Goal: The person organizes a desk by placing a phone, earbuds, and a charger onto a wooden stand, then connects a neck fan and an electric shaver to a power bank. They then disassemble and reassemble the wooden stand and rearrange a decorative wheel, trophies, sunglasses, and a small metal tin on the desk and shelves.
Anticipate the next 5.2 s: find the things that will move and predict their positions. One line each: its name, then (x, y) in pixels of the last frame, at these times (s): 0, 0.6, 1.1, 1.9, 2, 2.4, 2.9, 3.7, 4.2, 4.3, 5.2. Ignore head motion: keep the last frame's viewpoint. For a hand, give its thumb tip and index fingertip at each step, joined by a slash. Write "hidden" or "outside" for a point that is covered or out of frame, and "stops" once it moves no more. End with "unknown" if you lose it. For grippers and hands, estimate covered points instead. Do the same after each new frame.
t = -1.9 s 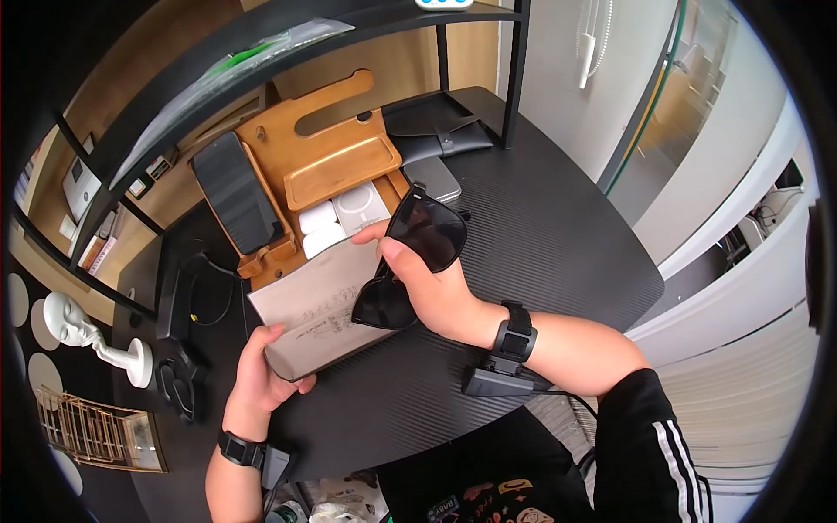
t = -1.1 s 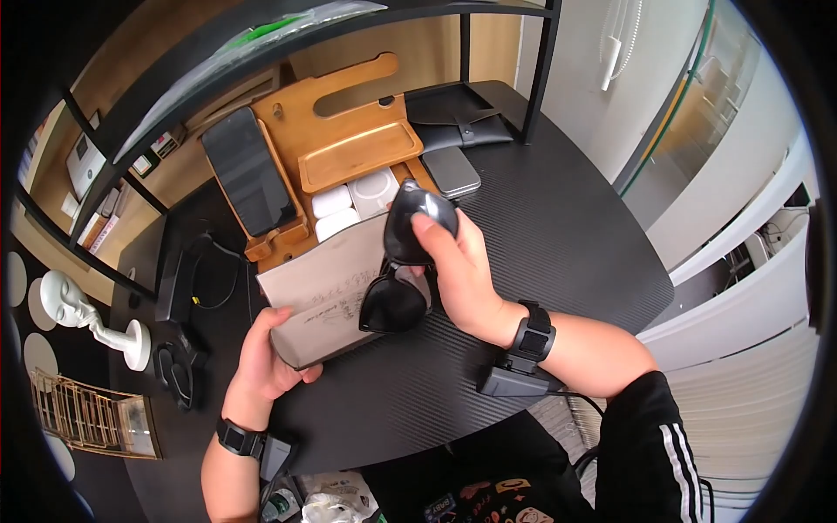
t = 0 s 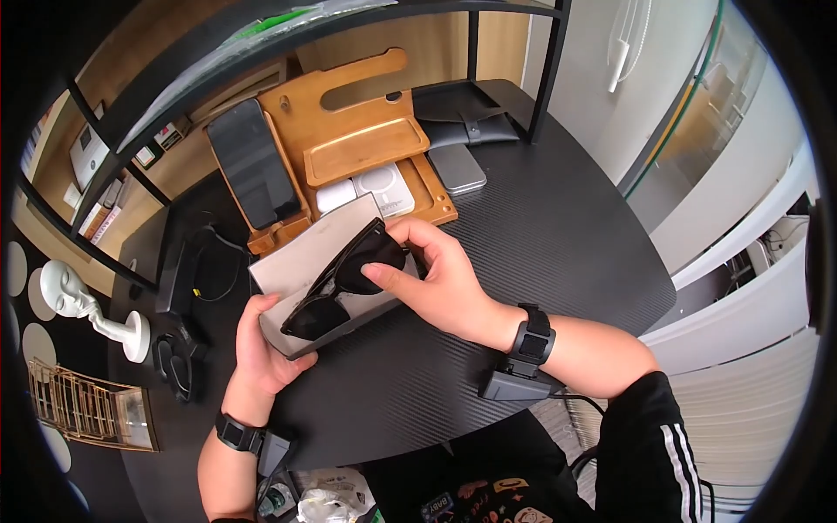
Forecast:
black sunglasses: (343, 284) (332, 294) (335, 300) (338, 311) (338, 309) (338, 312) (338, 311) (330, 301) hidden hidden hidden
gray glasses case: (332, 280) (331, 279) (333, 284) (332, 288) (332, 285) (331, 286) (332, 285) (333, 303) (336, 307) (331, 303) (378, 127)
left hand: (270, 292)/(306, 287) (264, 292)/(310, 287) (265, 290)/(310, 289) (266, 294)/(315, 293) (266, 293)/(316, 292) (266, 296)/(315, 295) (264, 285)/(318, 287) (224, 280)/(302, 278) (260, 287)/(313, 277) (257, 289)/(308, 276) (256, 276)/(309, 280)
right hand: (370, 275)/(378, 262) (372, 269)/(382, 260) (368, 290)/(408, 272) (370, 280)/(371, 273) (366, 287)/(371, 273) (374, 267)/(389, 217) (372, 269)/(391, 196) (397, 243)/(383, 241) (373, 282)/(369, 239) (369, 290)/(369, 227) (431, 106)/(447, 91)

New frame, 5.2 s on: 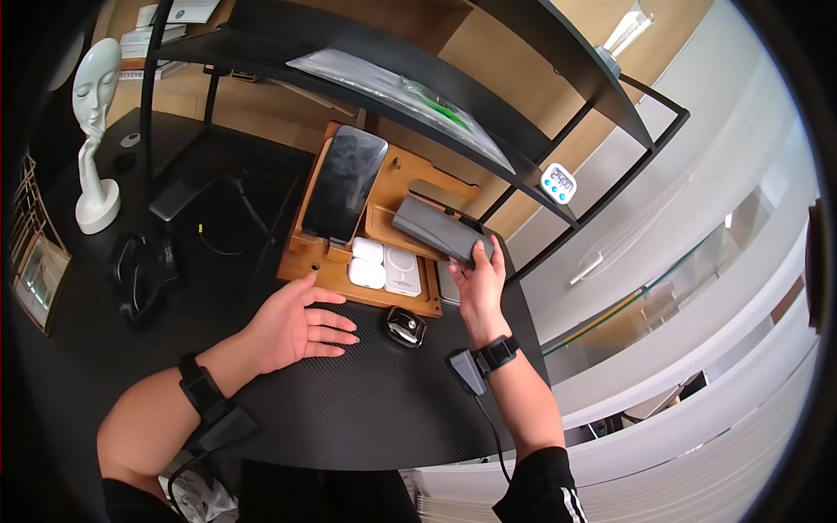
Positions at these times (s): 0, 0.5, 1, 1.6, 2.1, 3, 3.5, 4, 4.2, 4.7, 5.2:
gray glasses case: (441, 231) (423, 229) (418, 227) (414, 226) (411, 227) (407, 221) (413, 225) stops
right hand: (481, 243)/(488, 235) (441, 235)/(465, 225) (423, 242)/(458, 230) (419, 248)/(451, 214) (416, 254)/(446, 226) (418, 244)/(428, 221) (381, 388)/(401, 388) (389, 405)/(416, 397) stops

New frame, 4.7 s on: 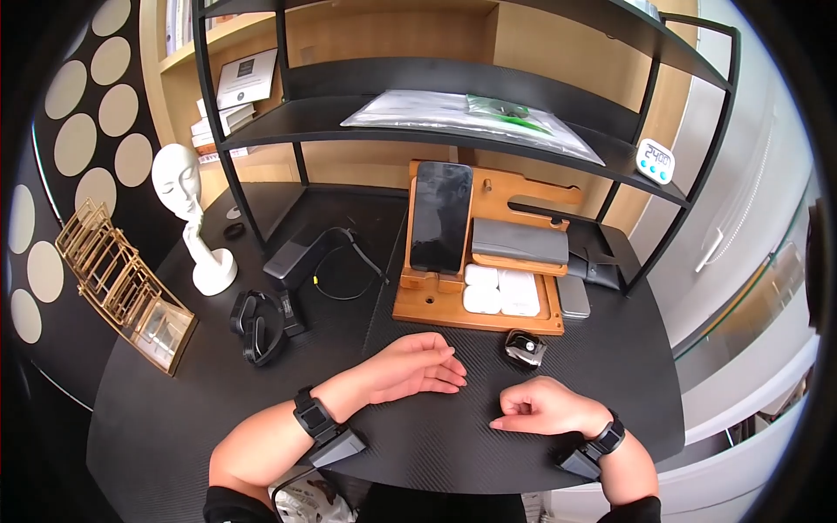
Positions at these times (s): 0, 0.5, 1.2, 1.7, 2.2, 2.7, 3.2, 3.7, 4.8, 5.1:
right hand: (497, 425)/(529, 416) (497, 424)/(527, 417) (498, 426)/(524, 418) (499, 425)/(520, 420) (498, 425)/(513, 421) (498, 424)/(510, 421) (498, 423)/(507, 420) (499, 422)/(507, 420) (537, 349)/(550, 325) (524, 374)/(536, 333)

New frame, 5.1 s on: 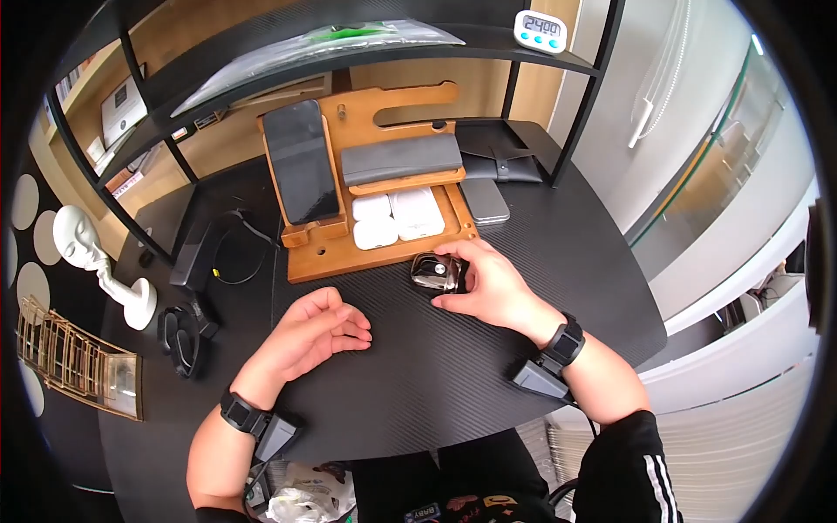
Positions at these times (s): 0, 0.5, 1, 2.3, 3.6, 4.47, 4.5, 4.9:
compact electric shaver: (437, 273) (424, 293) (346, 301) (336, 311) (350, 320) (357, 308) stops
dark shaver cap: hidden hidden (360, 294) (371, 283) (364, 313) (356, 323) (357, 324) (364, 321)
left hand: (344, 308)/(334, 318) (346, 305)/(348, 309) (331, 296)/(346, 286) (306, 276)/(345, 293) (328, 292)/(352, 279) (336, 304)/(354, 287) (336, 303)/(353, 287) (331, 295)/(350, 291)
right hand: (441, 303)/(442, 253) (423, 314)/(419, 277) (353, 321)/(344, 271) (371, 277)/(351, 263) (359, 311)/(343, 280) (365, 293)/(349, 269) (364, 295)/(348, 271) (358, 342)/(331, 289)

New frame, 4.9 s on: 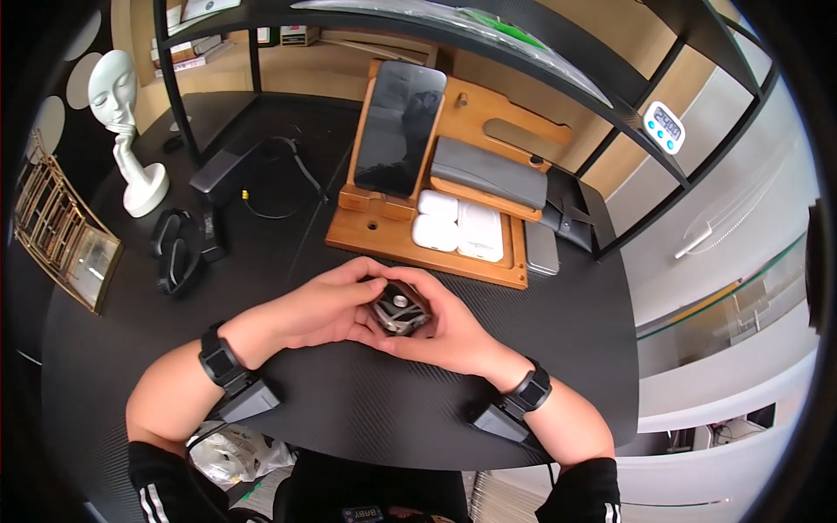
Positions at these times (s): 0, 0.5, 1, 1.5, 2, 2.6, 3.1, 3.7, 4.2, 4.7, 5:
compact electric shaver: (400, 309) (398, 324) (414, 329) (416, 321) (425, 309) (435, 309) (424, 308) (453, 316) stops
dark shaver cap: (407, 322) (411, 334) (410, 336) (405, 327) (408, 318) (409, 314) (392, 313) stops
black folding neck fan: (183, 248) (183, 248) (183, 248) (183, 248) (183, 248) (183, 248) (187, 286) (415, 238) (476, 301) (476, 293) (474, 282)
left hand: (380, 280)/(397, 282) (393, 330)/(394, 298) (260, 235)/(244, 202) (221, 200)/(202, 160) (229, 223)/(219, 157) (200, 238)/(192, 183) (175, 263)/(174, 243) (307, 187)/(318, 208) (372, 291)/(369, 271) (375, 309)/(380, 251) (375, 281)/(382, 228)
right hand: (390, 340)/(385, 274) (392, 353)/(383, 292) (394, 358)/(381, 303) (393, 350)/(386, 292) (395, 336)/(396, 281) (395, 327)/(401, 277) (402, 319)/(403, 292) (422, 308)/(404, 271) (421, 322)/(400, 294) (442, 291)/(409, 281) (443, 283)/(409, 285)

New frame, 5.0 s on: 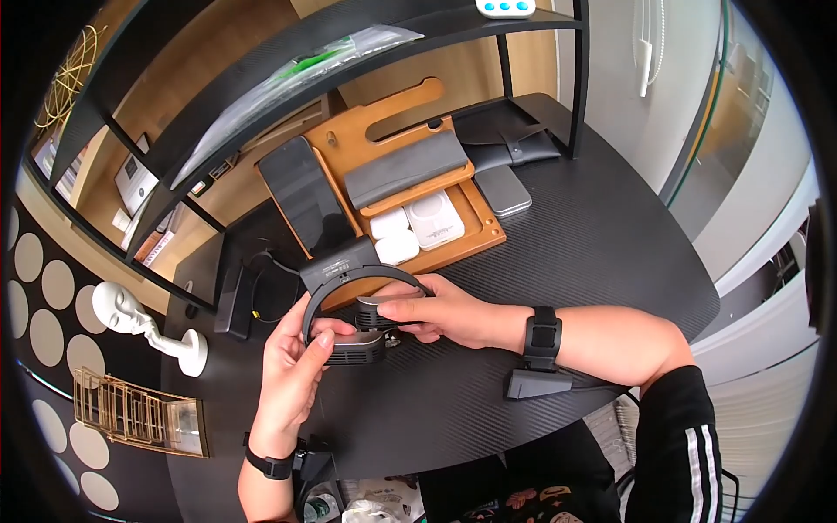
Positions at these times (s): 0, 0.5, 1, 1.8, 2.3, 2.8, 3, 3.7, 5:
black folding neck fan: (358, 303) (354, 311) (344, 308) (356, 292) (346, 302) (340, 318) (345, 331) (328, 333) (366, 345)
left hand: (331, 333)/(324, 288) (317, 332)/(328, 291) (299, 323)/(334, 302) (309, 355)/(306, 322) (308, 370)/(299, 334) (273, 368)/(328, 317) (302, 398)/(335, 326) (273, 334)/(284, 352) (354, 378)/(357, 356)
right hand: (381, 302)/(373, 315) (382, 304)/(362, 299) (385, 301)/(393, 308) (418, 267)/(429, 309) (405, 285)/(435, 324) (401, 281)/(417, 319) (395, 296)/(407, 327) (388, 319)/(372, 328) (393, 346)/(370, 293)

